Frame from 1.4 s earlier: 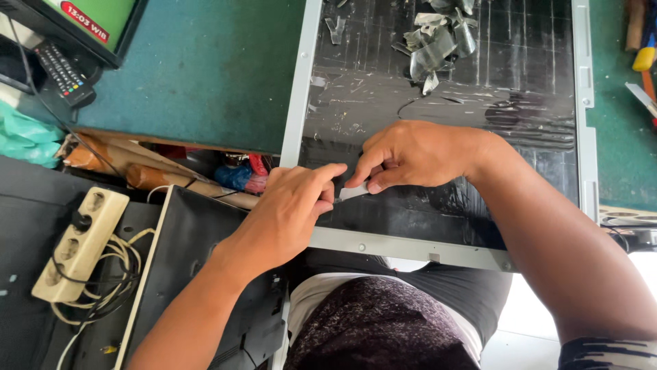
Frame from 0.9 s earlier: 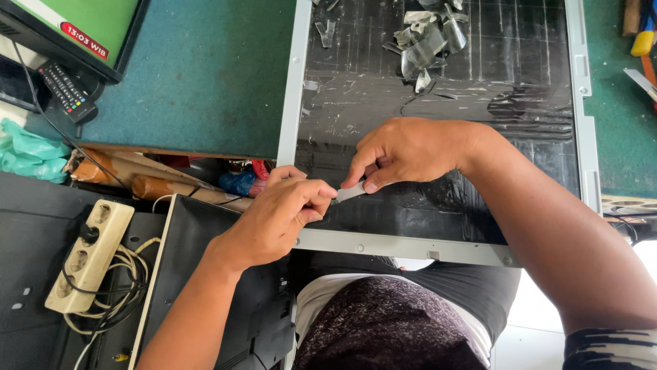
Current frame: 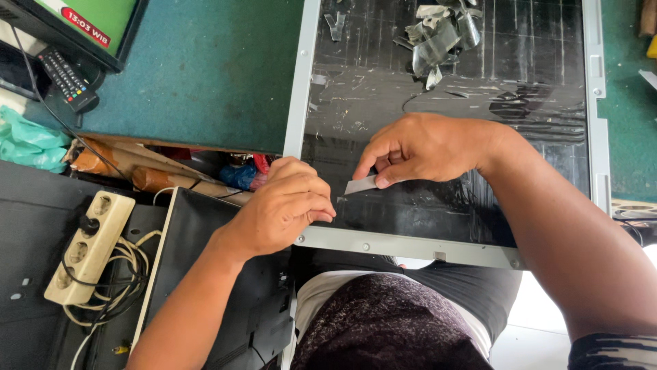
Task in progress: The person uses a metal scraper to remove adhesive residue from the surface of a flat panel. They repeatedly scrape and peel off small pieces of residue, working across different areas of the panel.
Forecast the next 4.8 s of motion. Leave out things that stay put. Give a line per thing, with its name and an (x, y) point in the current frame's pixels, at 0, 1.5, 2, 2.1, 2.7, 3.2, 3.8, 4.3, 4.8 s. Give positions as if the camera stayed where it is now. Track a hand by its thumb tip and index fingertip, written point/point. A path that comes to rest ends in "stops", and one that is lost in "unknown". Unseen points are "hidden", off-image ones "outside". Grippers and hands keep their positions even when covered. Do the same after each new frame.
small strip of translucent gray film: hidden hidden (328, 212) (329, 211) (330, 205) (318, 202) (316, 205) stops
left hand: (339, 213)/(332, 215) (334, 223)/(329, 223) (309, 198)/(297, 196) (336, 220)/(298, 209) (334, 211)/(312, 232) (322, 205)/(300, 233) (316, 204)/(299, 227) (225, 183)/(218, 182) (337, 222)/(291, 230)

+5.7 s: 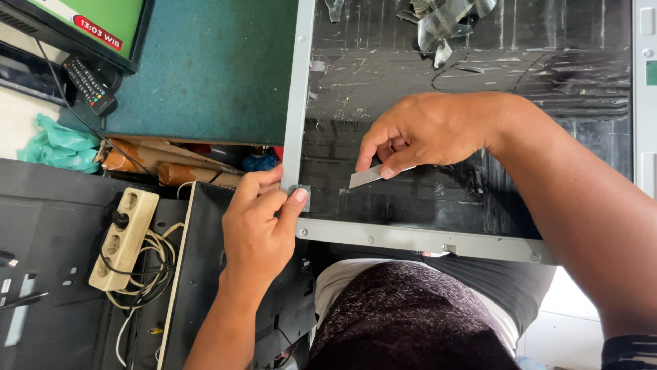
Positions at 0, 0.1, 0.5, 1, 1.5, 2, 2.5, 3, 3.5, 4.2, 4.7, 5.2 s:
metal scraper blade: (370, 176) (369, 175) (370, 175) (369, 174) (370, 175) (370, 174) (369, 174) (429, 162) (462, 163) (345, 176) (346, 179) (359, 180)
small strip of translucent gray film: (300, 197) (297, 197) (289, 197) (284, 197) (280, 195) (280, 193) (247, 164) (338, 54) hidden hidden hidden hidden
left hand: (299, 192)/(289, 216) (295, 191)/(286, 216) (283, 190)/(282, 214) (277, 192)/(275, 224) (273, 190)/(265, 227) (269, 186)/(257, 222) (237, 166)/(250, 182) (325, 53)/(305, 80) (383, 13)/(361, 19) (307, 184)/(298, 177) (331, 240)/(310, 188) (335, 241)/(299, 173)
right hand: (384, 174)/(363, 173) (383, 173)/(363, 173) (382, 173)/(363, 173) (384, 173)/(363, 172) (383, 173)/(364, 173) (383, 173)/(363, 173) (382, 175)/(364, 176) (446, 162)/(424, 155) (481, 167)/(461, 155) (360, 176)/(337, 172) (366, 176)/(339, 175) (380, 184)/(352, 182)

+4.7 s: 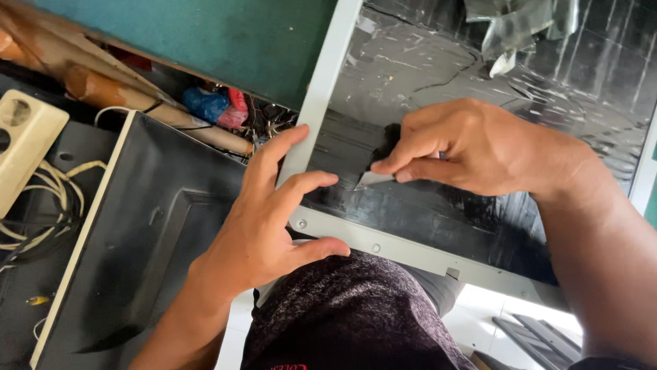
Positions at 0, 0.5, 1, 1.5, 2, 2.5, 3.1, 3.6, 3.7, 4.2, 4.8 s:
metal scraper blade: (378, 178) (389, 183) (410, 187) (419, 192) (417, 191) (410, 189) (392, 172) (382, 173) (372, 185) (373, 187) (405, 194)
left hand: (350, 250)/(335, 179) (349, 249)/(324, 155) (350, 250)/(328, 161) stops
right hand: (402, 181)/(372, 172) (413, 193)/(382, 182) (432, 194)/(402, 187) (439, 196)/(411, 193) (435, 192)/(413, 192) (431, 192)/(404, 189) (414, 182)/(383, 173) (406, 178)/(376, 172) (396, 184)/(369, 181) (396, 187)/(366, 185) (425, 192)/(400, 195)

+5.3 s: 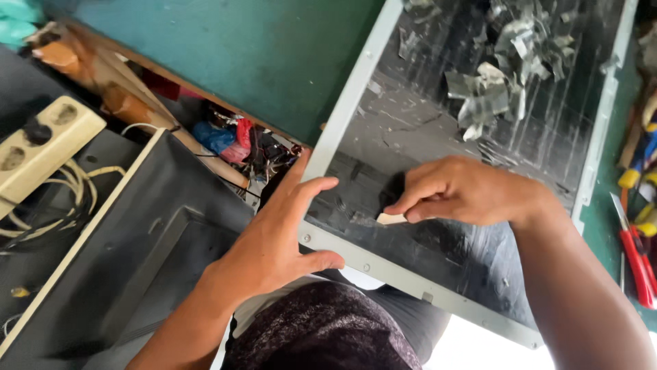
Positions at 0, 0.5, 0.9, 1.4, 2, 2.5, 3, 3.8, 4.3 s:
metal scraper blade: (393, 218) (393, 213) (401, 218) (408, 221) (393, 197) (385, 197) (378, 197) (398, 218) (397, 201)
right hand: (411, 215)/(386, 213) (407, 213)/(384, 208) (417, 219)/(397, 215) (422, 225)/(403, 218) (411, 208)/(388, 199) (403, 205)/(381, 197) (397, 202)/(374, 195) (413, 218)/(389, 213) (412, 204)/(389, 197)

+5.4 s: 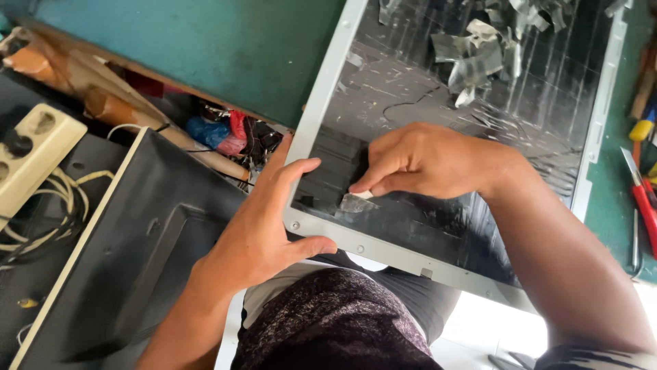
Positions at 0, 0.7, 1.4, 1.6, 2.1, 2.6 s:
metal scraper blade: (362, 193) (415, 205) (423, 206) (436, 205) (444, 203) (447, 202)
left hand: (337, 248)/(319, 163) (335, 246)/(320, 163) (365, 222)/(384, 187) (376, 214)/(396, 188) (369, 205)/(388, 205) (366, 210)/(377, 222)
right hand: (375, 193)/(353, 190) (432, 203)/(407, 198) (438, 215)/(416, 194) (452, 220)/(437, 196) (454, 218)/(453, 197) (457, 218)/(455, 197)

